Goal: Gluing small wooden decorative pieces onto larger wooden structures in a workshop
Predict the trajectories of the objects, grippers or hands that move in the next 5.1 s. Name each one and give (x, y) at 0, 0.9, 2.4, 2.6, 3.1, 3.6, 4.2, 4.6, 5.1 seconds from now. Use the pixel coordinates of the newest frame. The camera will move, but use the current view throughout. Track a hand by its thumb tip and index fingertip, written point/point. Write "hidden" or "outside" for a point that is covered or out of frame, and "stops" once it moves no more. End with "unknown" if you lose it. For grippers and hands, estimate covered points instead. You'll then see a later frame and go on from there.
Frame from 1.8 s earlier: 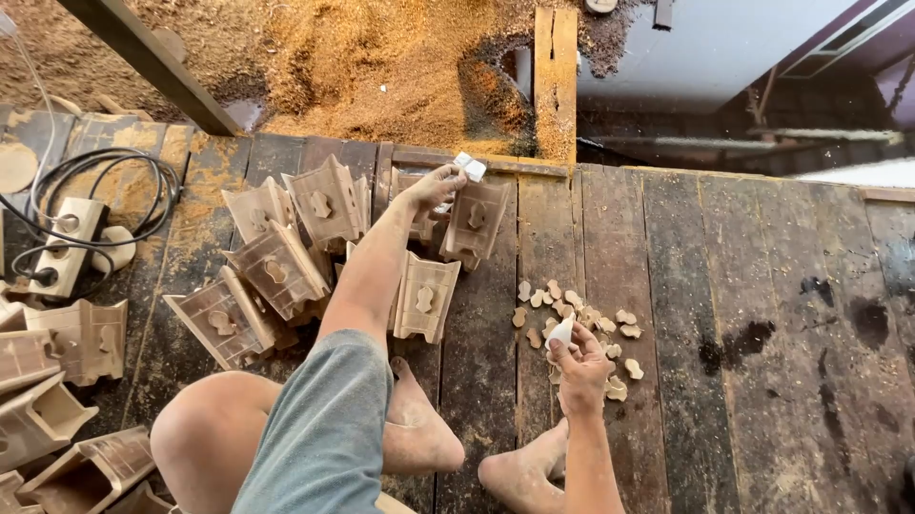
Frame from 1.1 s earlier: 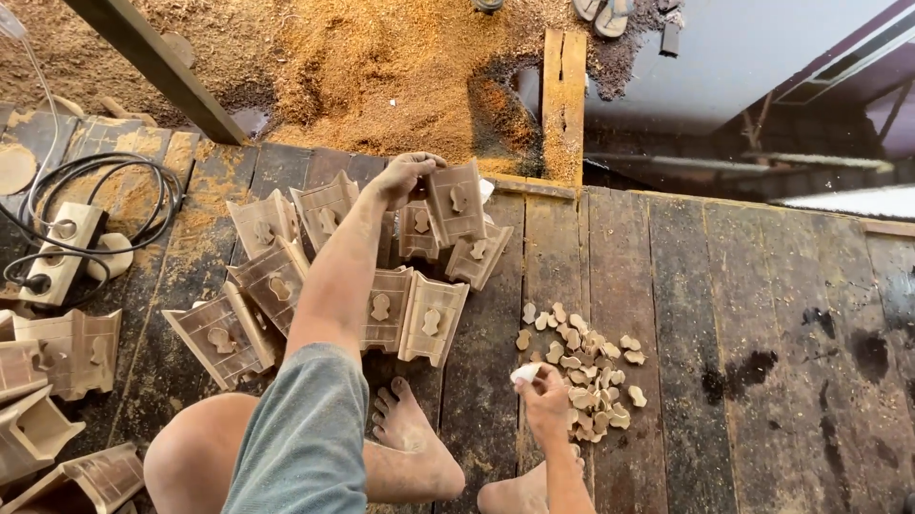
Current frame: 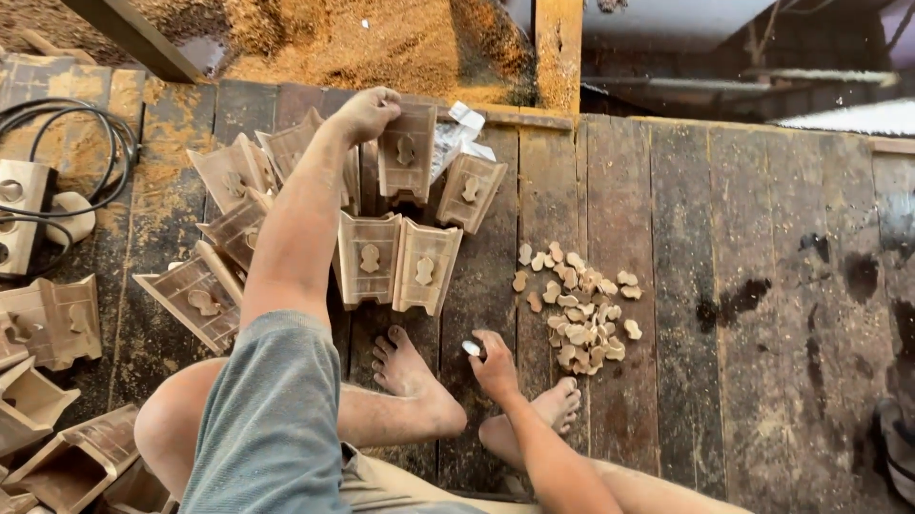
flared wooden holder: (406, 151) (399, 170) stops
flared wooden holder: hidden hidden (454, 401) (490, 361) (481, 316) (489, 350) (495, 375) stops
small peanut-shaped wooden ornament: hidden hidden (553, 360) (583, 359) (583, 354) (537, 374) (503, 390) (513, 378) (512, 376)
left hand: (395, 112)/(402, 105) outside (391, 386)/(358, 330) (509, 383)/(397, 285) (443, 307)/(456, 286) (482, 365)/(443, 270) (487, 356)/(473, 292) (508, 380)/(473, 291) (501, 383)/(474, 297)
right hand: (474, 356)/(474, 333) (528, 292)/(540, 288) (564, 362)/(549, 370) (596, 357)/(582, 358) (585, 367)/(593, 337) (547, 374)/(544, 364) (523, 377)/(519, 391) (491, 405)/(520, 360) (501, 401)/(521, 357)

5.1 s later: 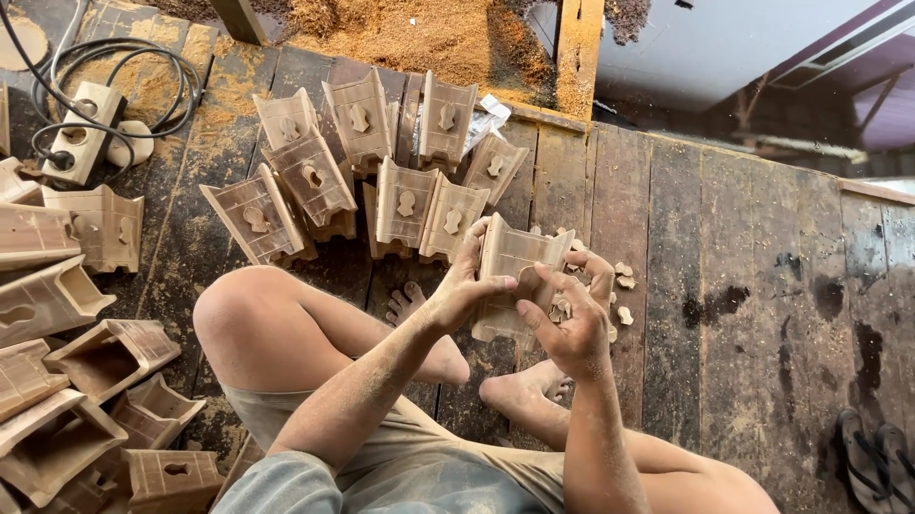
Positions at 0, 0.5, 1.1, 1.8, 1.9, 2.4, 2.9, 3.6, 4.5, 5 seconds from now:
flared wooden holder: (519, 280) (519, 278) (510, 274) (516, 278) (516, 278) (518, 279) (518, 276) (519, 280) (500, 271) (503, 271)
small peanut-shaped wooden ornament: (528, 283) (528, 282) (508, 279) (515, 285) (515, 285) (518, 283) (517, 282) (519, 284) (499, 272) (503, 273)
left hand: (520, 281)/(501, 218) (533, 288)/(501, 216) (521, 278)/(488, 213) (514, 265)/(495, 214) (514, 268)/(495, 212) (520, 284)/(495, 211) (520, 289)/(495, 216) (522, 287)/(496, 218) (505, 270)/(473, 210) (505, 275)/(469, 212)
right hand: (515, 304)/(536, 270) (527, 297)/(538, 273) (506, 315)/(514, 301) (509, 304)/(525, 296) (507, 305)/(526, 293) (510, 303)/(529, 294) (505, 302)/(525, 292) (522, 296)/(558, 286) (490, 339)/(489, 335) (493, 338)/(499, 349)

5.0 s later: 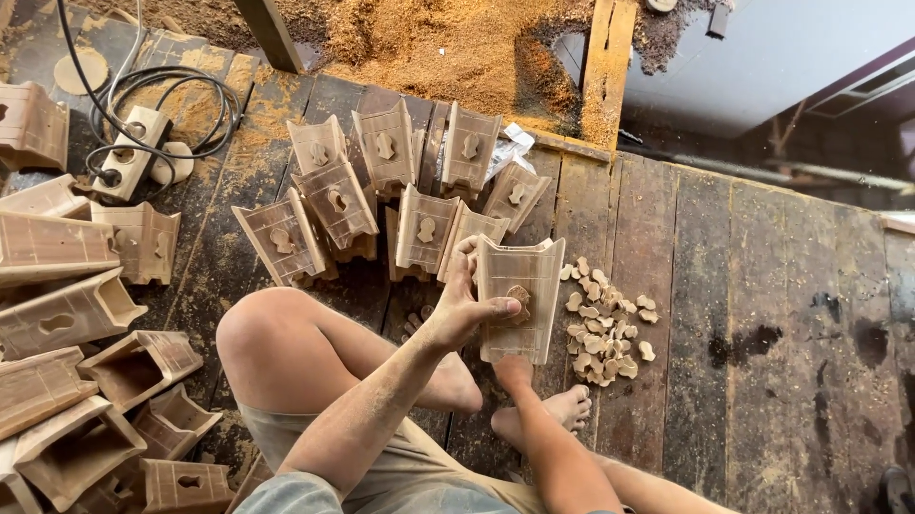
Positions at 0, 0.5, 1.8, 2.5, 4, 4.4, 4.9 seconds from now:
white glue bottle: hidden (562, 299) (581, 329) (571, 330) (569, 338) (565, 334) (638, 278)
left hand: (520, 304)/(486, 240) (516, 308)/(481, 241) (513, 303)/(486, 251) (519, 309)/(491, 258) (507, 311)/(498, 262) (508, 312)/(499, 261) (512, 298)/(488, 264)
right hand: (504, 363)/(509, 374) (535, 301)/(542, 304) (598, 328)/(592, 319) (579, 325)/(582, 320) (576, 338)/(586, 330) (570, 336)/(581, 327) (637, 284)/(645, 273)

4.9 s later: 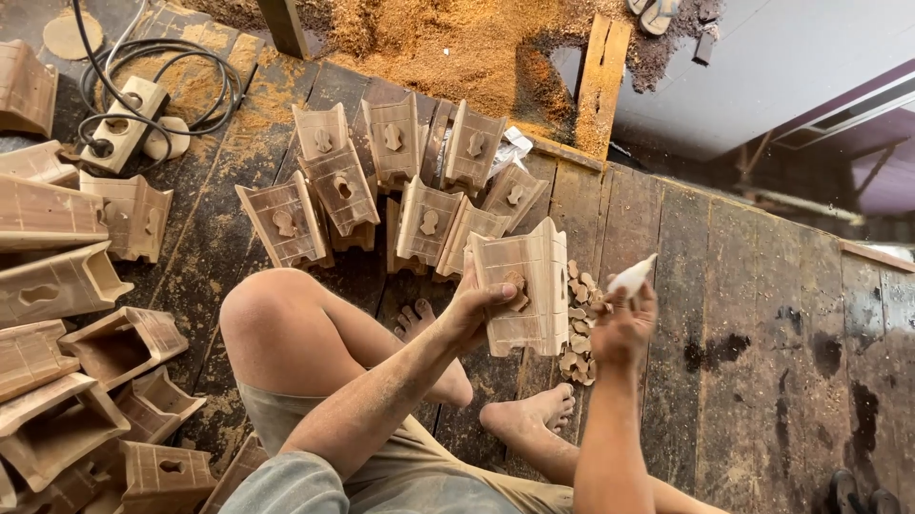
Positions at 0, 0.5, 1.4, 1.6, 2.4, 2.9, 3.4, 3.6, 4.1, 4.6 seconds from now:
white glue bottle: (631, 278) (575, 310) (519, 343) (516, 343) (513, 319) (530, 339) (511, 340) stops
flared wooden holder: (520, 290) (516, 283) (296, 122) (239, 96) (259, 148) (273, 168) (250, 142) stops
small peanut-shaped wooden ornament: (516, 293) (511, 284) (297, 128) (242, 98) (260, 152) (270, 171) (259, 146) stops
left hand: (515, 291)/(491, 258) (477, 241)/(490, 247) (234, 81)/(244, 61) (192, 65)/(197, 64) (227, 132)/(226, 135) (241, 158)/(229, 155) (154, 240)/(136, 223) (145, 324)/(112, 302) (218, 431)/(202, 397) (265, 476)/(216, 408)
right hand: (629, 284)/(636, 275) (510, 337)/(516, 337) (511, 341)/(518, 334) (513, 346)/(523, 338) (513, 348)/(524, 339) (554, 381)/(552, 356) (577, 345)/(581, 326) (547, 314)/(545, 287) (551, 283)/(547, 278) (577, 254)/(583, 244)

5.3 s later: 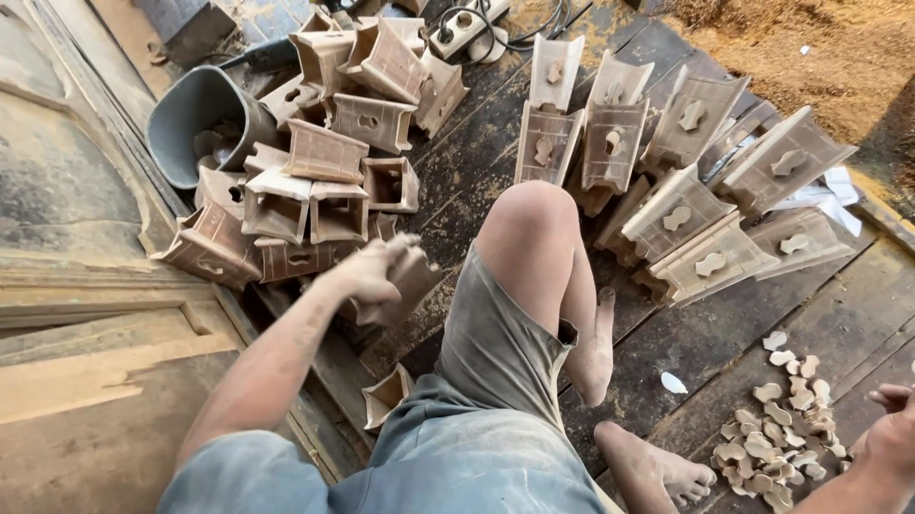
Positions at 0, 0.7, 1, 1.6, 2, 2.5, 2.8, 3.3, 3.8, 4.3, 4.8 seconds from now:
flared wooden holder: (396, 286) (738, 340) (797, 396) (721, 432) (803, 334) (777, 360) (766, 362) (765, 355) (767, 346) stops
small peanut-shaped wooden ornament: (881, 398) (831, 387) outside (766, 335) (861, 385) (760, 367) (748, 371) (761, 378) (784, 382) (748, 368) (743, 367)
left hand: (393, 303)/(418, 242) (685, 272)/(674, 285) (704, 396)/(737, 261) (673, 423)/(733, 352) (779, 357)/(770, 240) (751, 363)/(755, 282) (753, 365)/(741, 287) (763, 355)/(735, 283) (761, 353)/(731, 277) (757, 365)/(730, 278) (749, 366)/(725, 276)
right hand: (913, 378)/(913, 371) (817, 390)/(843, 409) (911, 393)/outside (768, 343)/(782, 320) (826, 389)/(865, 403) (732, 370)/(771, 380) (726, 384)/(773, 386) (742, 380)/(769, 392) (768, 387)/(784, 406) (751, 385)/(807, 413) (742, 381)/(757, 386)

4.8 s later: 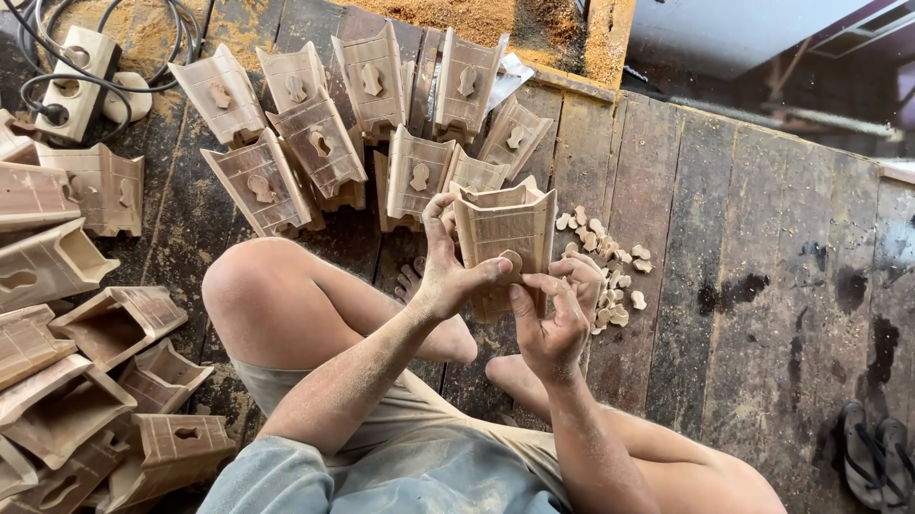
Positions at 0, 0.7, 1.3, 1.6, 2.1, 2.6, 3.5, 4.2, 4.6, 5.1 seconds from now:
flared wooden holder: (505, 247) (514, 256) (510, 266) (508, 264) (498, 250) (505, 250) (504, 267) (514, 292) (512, 291) (513, 284)
small peanut-shaped wooden ornament: (509, 266) (536, 263) (530, 268) (507, 269) (499, 283) (504, 293) (484, 281) (530, 292) (514, 303) (519, 292)
left hand: (509, 266)/(453, 194) (517, 256)/(470, 199) (519, 282)/(485, 253) (526, 289)/(514, 249) (514, 288)/(493, 273) (522, 294)/(495, 282) (513, 292)/(489, 281) (506, 246)/(485, 220) (501, 244)/(477, 214) (512, 277)/(490, 211)
right hand: (512, 283)/(524, 277) (549, 277)/(542, 274) (536, 276)/(540, 264) (535, 273)/(528, 263) (537, 278)/(547, 265) (548, 278)/(549, 300) (542, 285)/(555, 271) (533, 299)/(534, 309) (525, 319)/(531, 299) (513, 302)/(541, 266)

